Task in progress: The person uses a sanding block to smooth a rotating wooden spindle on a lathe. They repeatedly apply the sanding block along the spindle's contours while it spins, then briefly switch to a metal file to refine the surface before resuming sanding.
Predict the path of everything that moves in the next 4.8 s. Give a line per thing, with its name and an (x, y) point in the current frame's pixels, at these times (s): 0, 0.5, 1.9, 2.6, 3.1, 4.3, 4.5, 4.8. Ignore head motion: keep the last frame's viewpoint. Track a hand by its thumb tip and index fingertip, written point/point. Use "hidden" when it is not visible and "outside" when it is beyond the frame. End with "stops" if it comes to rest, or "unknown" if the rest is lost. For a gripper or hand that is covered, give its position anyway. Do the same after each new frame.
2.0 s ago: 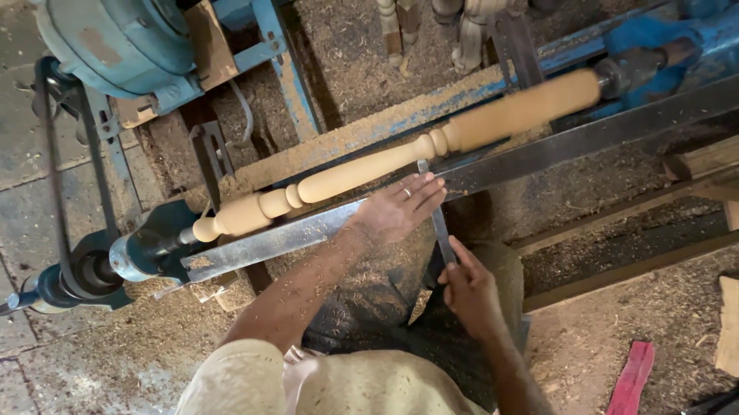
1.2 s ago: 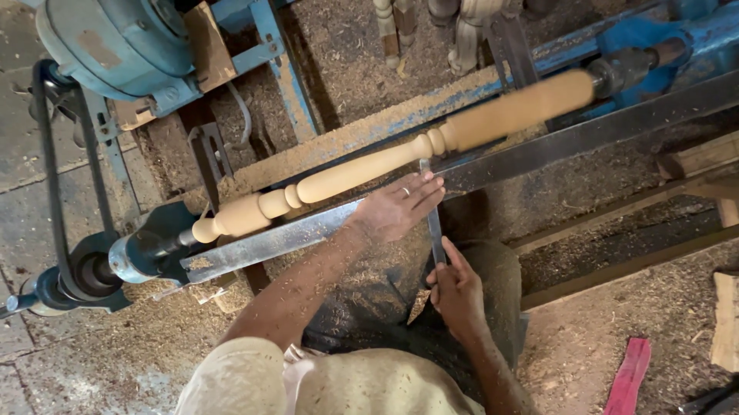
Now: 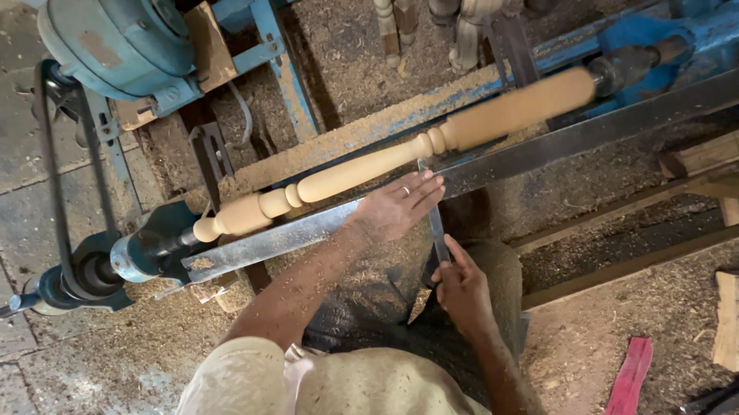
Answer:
flat metal chisel: (436, 225) (436, 226) (442, 226) (440, 226) (430, 228) (553, 342) stops
red sandpaper strip: (629, 377) (629, 377) (629, 377) (629, 377) (629, 377) (632, 350) (419, 282) (372, 255)
left hand: (419, 212)/(440, 188) (417, 213)/(439, 190) (423, 211)/(436, 190) (418, 212)/(435, 188) (415, 211)/(436, 187) (386, 153)/(379, 107) (408, 248)/(413, 199) (350, 186)/(347, 171)
right hand: (444, 266)/(446, 238) (444, 265)/(445, 239) (459, 263)/(456, 236) (453, 263)/(451, 238) (434, 264)/(437, 239) (569, 275)/(562, 278) (461, 254)/(432, 279) (358, 215)/(360, 225)

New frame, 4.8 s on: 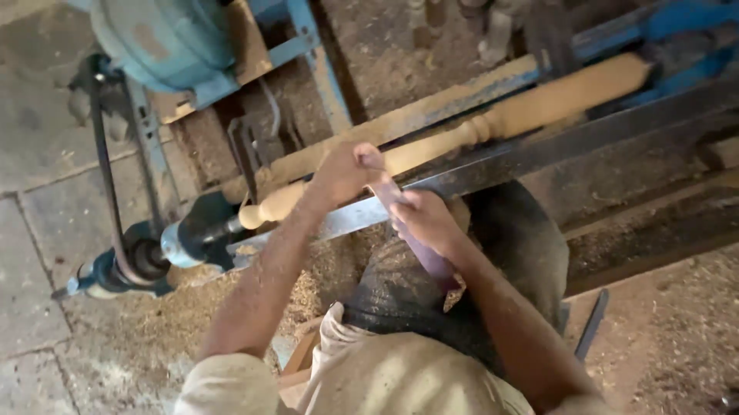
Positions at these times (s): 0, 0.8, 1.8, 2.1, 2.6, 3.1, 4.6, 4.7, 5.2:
red sandpaper strip: (418, 236) (466, 205) (450, 218) (451, 213) (450, 211) (455, 215) (465, 222) (465, 222) (452, 218)
left hand: (386, 175)/(382, 161) (430, 139)/(416, 124) (428, 152)/(418, 135) (436, 141)/(430, 128) (436, 136)/(436, 119) (436, 138)/(434, 120) (417, 153)/(406, 137) (419, 152)/(407, 137) (429, 139)/(426, 120)
right hand: (393, 204)/(394, 215) (435, 153)/(443, 171) (425, 158)/(432, 170) (433, 154)/(436, 166) (439, 152)/(437, 162) (437, 152)/(438, 162) (420, 160)/(426, 171) (421, 159)/(430, 169) (430, 150)/(436, 163)

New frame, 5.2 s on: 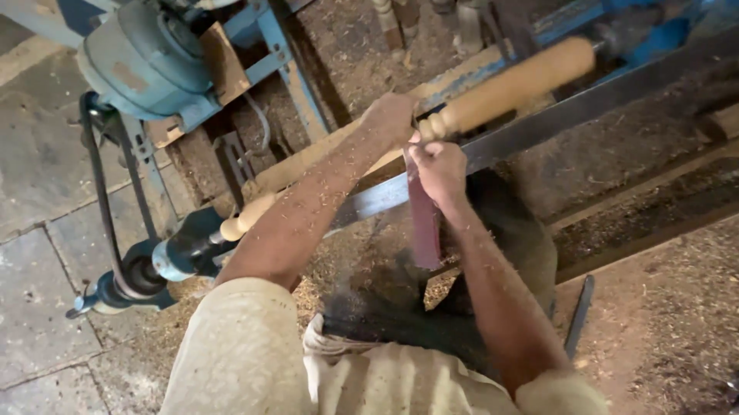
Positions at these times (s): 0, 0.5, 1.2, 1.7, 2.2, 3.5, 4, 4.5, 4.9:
red sandpaper strip: (424, 217) (414, 219) (441, 270) (408, 224) (408, 218) (401, 215) (375, 227) (406, 217) (401, 216)
left hand: (412, 136)/(409, 117) (401, 147)/(391, 132) (404, 77)/(385, 77) (393, 143)/(384, 149) (402, 153)/(394, 142) (396, 150)/(392, 123) (344, 169)/(342, 166) (399, 151)/(393, 132) (390, 151)/(380, 138)
right hand: (411, 148)/(418, 160) (402, 154)/(413, 169) (442, 221)/(438, 213) (413, 171)/(400, 166) (419, 181)/(400, 167) (415, 160)/(402, 156) (393, 164)/(373, 157) (413, 161)/(399, 150) (413, 160)/(398, 162)

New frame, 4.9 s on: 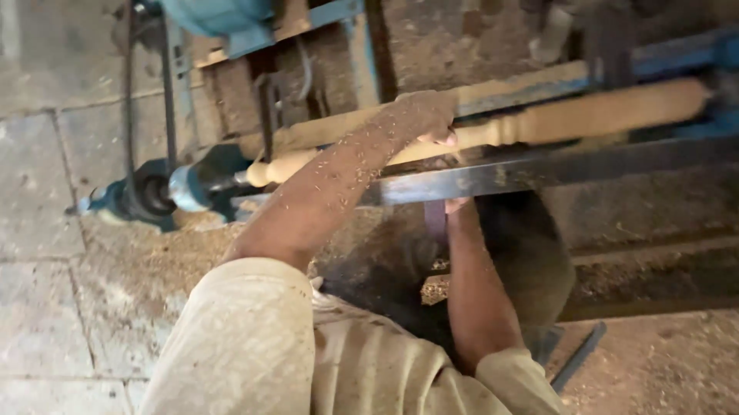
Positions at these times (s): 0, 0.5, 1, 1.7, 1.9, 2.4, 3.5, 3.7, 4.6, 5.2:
red sandpaper strip: (435, 212) (410, 216) (415, 218) (414, 219) (414, 222) (471, 284) (522, 199) (522, 202) (520, 202) (493, 219)
left hand: (447, 144)/(439, 127) (394, 143)/(391, 140) (402, 146)/(397, 141) (408, 135)/(399, 136) (436, 138)/(425, 135) (471, 130)/(465, 124) (503, 114)/(491, 111) (501, 114)/(490, 113) (489, 114)/(477, 107) (512, 113)/(522, 104)
right hand: (460, 157)/(445, 156) (440, 155)/(422, 143) (438, 163)/(424, 151) (433, 162)/(423, 154) (430, 163)/(421, 156) (477, 253)/(477, 242) (509, 168)/(529, 139) (508, 167)/(529, 138) (503, 168)/(517, 138) (516, 146)/(517, 155)

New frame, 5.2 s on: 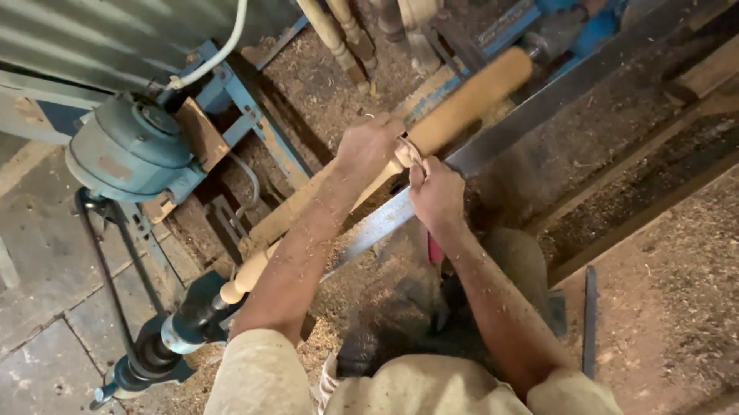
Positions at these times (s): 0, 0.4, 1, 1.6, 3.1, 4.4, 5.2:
red sandpaper strip: (430, 231) (422, 224) (411, 220) (409, 166) (405, 154) (454, 223) (455, 215)
left hand: (395, 141)/(398, 131) (399, 130)/(403, 122) (406, 137)/(407, 126) (398, 136)/(392, 130) (390, 144)/(392, 135) (399, 142)/(401, 148) (388, 143)/(389, 147)
right hand: (414, 164)/(421, 170) (418, 154)/(425, 165) (420, 154)/(427, 167) (411, 180)/(408, 148) (407, 166)/(414, 168) (404, 190)/(404, 156) (405, 189)/(402, 158)

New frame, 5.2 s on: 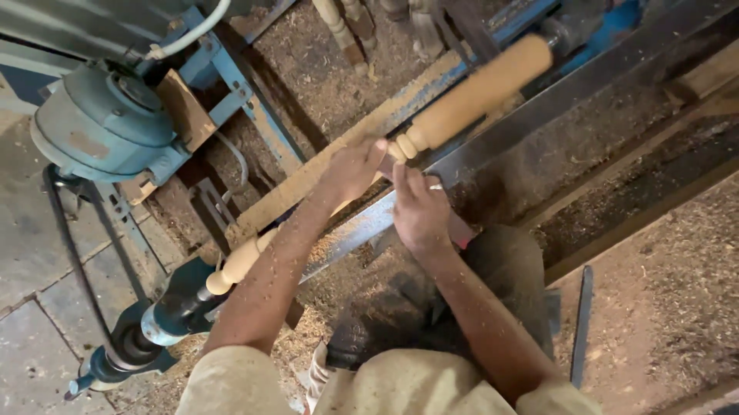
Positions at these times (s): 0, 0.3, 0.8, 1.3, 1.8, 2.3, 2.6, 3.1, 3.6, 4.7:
red sandpaper strip: (451, 220) (403, 158) (404, 173) (446, 233) (425, 236) (417, 235) (419, 234) (432, 228) (425, 223) (460, 213)
left hand: (385, 142)/(385, 144) (395, 129)/(390, 135) (394, 159)/(393, 155) (381, 154)/(383, 161) (385, 161)/(381, 148) (385, 153)/(386, 140) (394, 146)/(395, 127) (399, 135)/(405, 122) (406, 138)/(405, 127) (398, 133)/(398, 142)
right hand: (402, 191)/(400, 160) (406, 171)/(400, 148) (406, 190)/(402, 159) (392, 203)/(389, 169) (389, 175)/(400, 192) (394, 172)/(404, 184) (402, 163)/(410, 177) (410, 161)/(421, 167) (412, 159)/(424, 171) (411, 185)/(414, 150)

